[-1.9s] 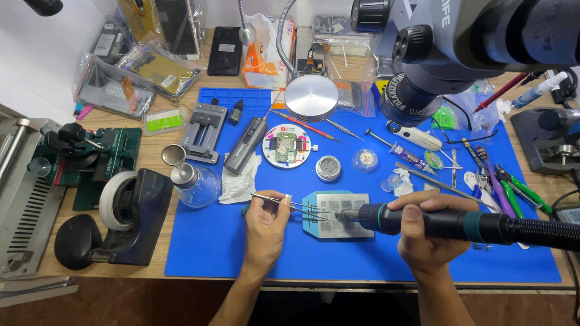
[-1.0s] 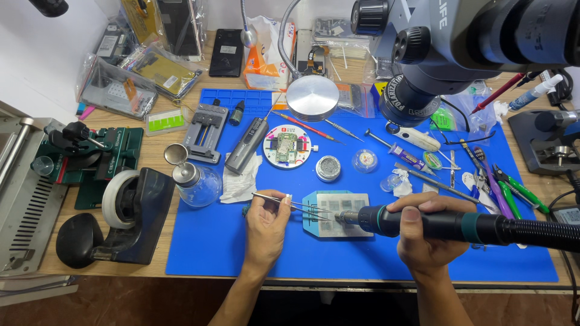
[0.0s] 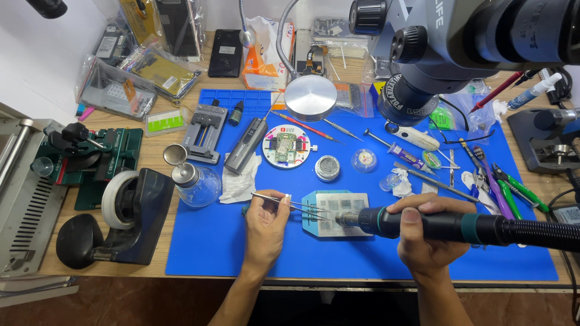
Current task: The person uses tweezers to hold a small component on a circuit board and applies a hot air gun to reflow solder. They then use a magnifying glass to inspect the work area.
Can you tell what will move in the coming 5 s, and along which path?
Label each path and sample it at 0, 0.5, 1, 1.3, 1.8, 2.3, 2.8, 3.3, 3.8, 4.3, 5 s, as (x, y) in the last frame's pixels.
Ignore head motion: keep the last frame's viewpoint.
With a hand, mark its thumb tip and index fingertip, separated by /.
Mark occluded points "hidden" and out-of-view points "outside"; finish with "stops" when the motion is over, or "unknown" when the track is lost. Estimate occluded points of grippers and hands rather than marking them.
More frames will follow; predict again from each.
black and teal hot air gun: (433, 225) (431, 224) (433, 224) (433, 224) (428, 223) (422, 220) (427, 220) (424, 222) (424, 217) (429, 219) (431, 223)
right hand: (410, 208)/(430, 207) (408, 206)/(429, 205) (410, 206)/(430, 204) (410, 206)/(431, 204) (405, 206)/(426, 204) (397, 203)/(419, 201) (403, 203)/(424, 202) (400, 206)/(420, 205) (399, 201)/(421, 199) (404, 202)/(427, 201) (407, 205)/(428, 204)

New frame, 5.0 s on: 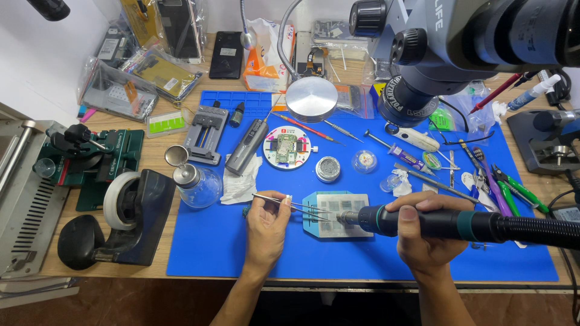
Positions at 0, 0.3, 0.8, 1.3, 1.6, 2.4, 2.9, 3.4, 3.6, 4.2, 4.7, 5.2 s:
black and teal hot air gun: (430, 223) (430, 223) (425, 222) (429, 223) (422, 222) (437, 221) (433, 213) (428, 210) (428, 210) (418, 203) (419, 209) (421, 212)
right hand: (407, 205)/(428, 204) (407, 206)/(428, 204) (401, 205)/(422, 204) (404, 206)/(426, 205) (398, 205)/(418, 204) (412, 204)/(432, 201) (414, 199)/(436, 196) (411, 198)/(431, 196) (411, 198)/(430, 195) (401, 192)/(422, 189) (402, 199)/(422, 195) (402, 201)/(425, 196)

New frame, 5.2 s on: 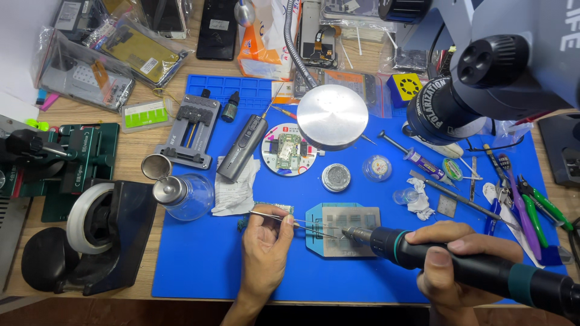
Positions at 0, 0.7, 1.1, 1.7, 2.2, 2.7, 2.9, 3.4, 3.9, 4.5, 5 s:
black and teal hot air gun: (458, 264) (465, 264) (462, 271) (458, 263) (450, 265) (452, 267) (471, 270) (556, 293) (551, 306) (479, 282) (479, 278)
right hand: (434, 248)/(463, 243) (435, 240)/(462, 240) (433, 249)/(459, 248) (429, 239)/(454, 239) (421, 242)/(447, 242) (422, 246)/(448, 246) (443, 246)/(469, 245) outside (549, 281)/(565, 285) (452, 257)/(477, 257) (452, 254)/(479, 254)

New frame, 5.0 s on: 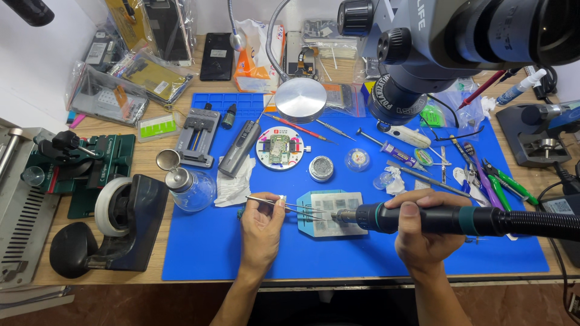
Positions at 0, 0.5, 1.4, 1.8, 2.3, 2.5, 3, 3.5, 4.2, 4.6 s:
right hand: (409, 203)/(429, 200) (409, 204)/(429, 201) (402, 197)/(422, 195) (400, 197)/(420, 194) (397, 202)/(415, 199) (401, 203)/(419, 201) (403, 198)/(422, 196) (398, 196)/(417, 193) (412, 201)/(433, 200) (412, 203)/(432, 202)

